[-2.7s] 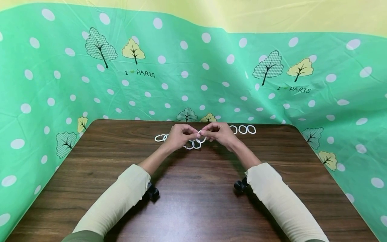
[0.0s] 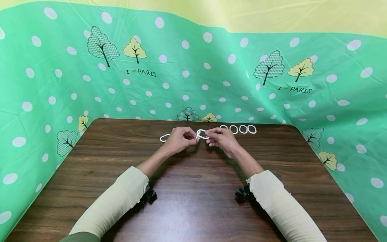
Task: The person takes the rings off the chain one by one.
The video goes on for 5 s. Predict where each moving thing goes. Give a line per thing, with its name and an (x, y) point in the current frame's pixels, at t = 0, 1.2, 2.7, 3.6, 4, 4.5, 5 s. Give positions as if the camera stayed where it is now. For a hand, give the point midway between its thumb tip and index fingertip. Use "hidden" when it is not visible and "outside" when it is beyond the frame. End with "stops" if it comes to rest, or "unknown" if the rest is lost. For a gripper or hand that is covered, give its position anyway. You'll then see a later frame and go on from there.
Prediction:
white plastic ring: (204, 134) (204, 135) (204, 134) (206, 133) (209, 132) (213, 131) (214, 131)
right hand: (211, 133) (213, 135) (213, 134) (215, 134) (217, 135) (219, 134) (220, 132)

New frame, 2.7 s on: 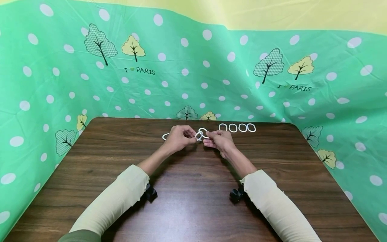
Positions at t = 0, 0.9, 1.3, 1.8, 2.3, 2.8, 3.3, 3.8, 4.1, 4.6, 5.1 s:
chain of white plastic rings: (184, 137) (183, 137) (183, 138) (183, 137) (184, 138) (185, 138) (185, 138) (189, 139) stops
white plastic ring: (204, 133) (206, 132) (209, 131) (212, 129) stops
right hand: (213, 133) (214, 133) (216, 133) (219, 132) (220, 130) (220, 128) (220, 128) (216, 129) (212, 128) (205, 128) (203, 132)

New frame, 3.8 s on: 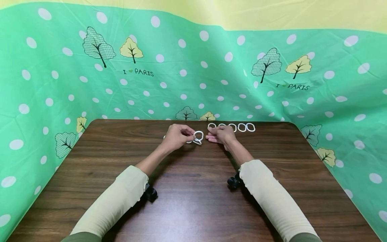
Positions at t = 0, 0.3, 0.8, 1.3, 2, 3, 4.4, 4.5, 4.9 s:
chain of white plastic rings: (188, 140) (189, 140) (189, 140) (190, 141) (191, 141) (193, 137) (193, 131) stops
right hand: (215, 129) (211, 128) (204, 129) (202, 133) (204, 130) (207, 128) (206, 132) stops

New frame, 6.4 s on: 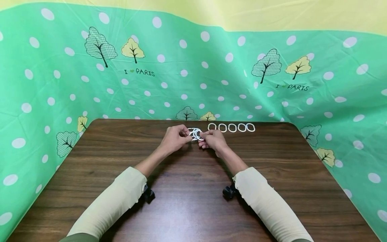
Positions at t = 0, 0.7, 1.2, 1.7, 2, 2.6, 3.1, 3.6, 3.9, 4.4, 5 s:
chain of white plastic rings: (193, 134) (192, 134) (191, 134) (190, 135) (190, 136) (195, 143) (197, 144) (197, 143) (197, 143) (199, 146) (200, 148)
left hand: (195, 137) (193, 136) (189, 136) (187, 135) (189, 136) (196, 138) (199, 139) (198, 139) (198, 138) (199, 139) (201, 139)

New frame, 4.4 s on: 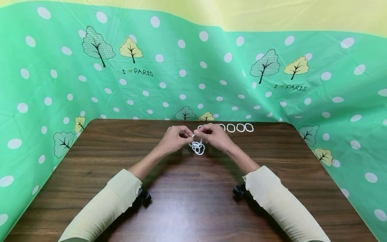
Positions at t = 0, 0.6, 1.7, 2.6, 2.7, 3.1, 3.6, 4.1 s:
white plastic ring: (197, 138) (198, 138) (199, 138) (198, 142) (199, 144) (201, 145) stops
left hand: (198, 139) (200, 139) (202, 150) (198, 149) stops
right hand: (201, 134) (202, 137) (207, 134) (206, 139) (206, 140) (207, 145) stops

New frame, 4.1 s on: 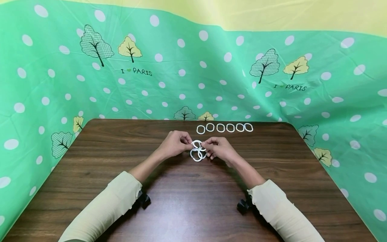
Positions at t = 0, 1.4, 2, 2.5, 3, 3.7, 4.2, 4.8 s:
white plastic ring: (201, 147) (203, 142) (209, 140) (216, 140) (223, 141) (235, 141) (243, 141) (252, 141)
right hand: (208, 146) (213, 143) (218, 141) (225, 142) (232, 144) (244, 145) (251, 144) (261, 144)

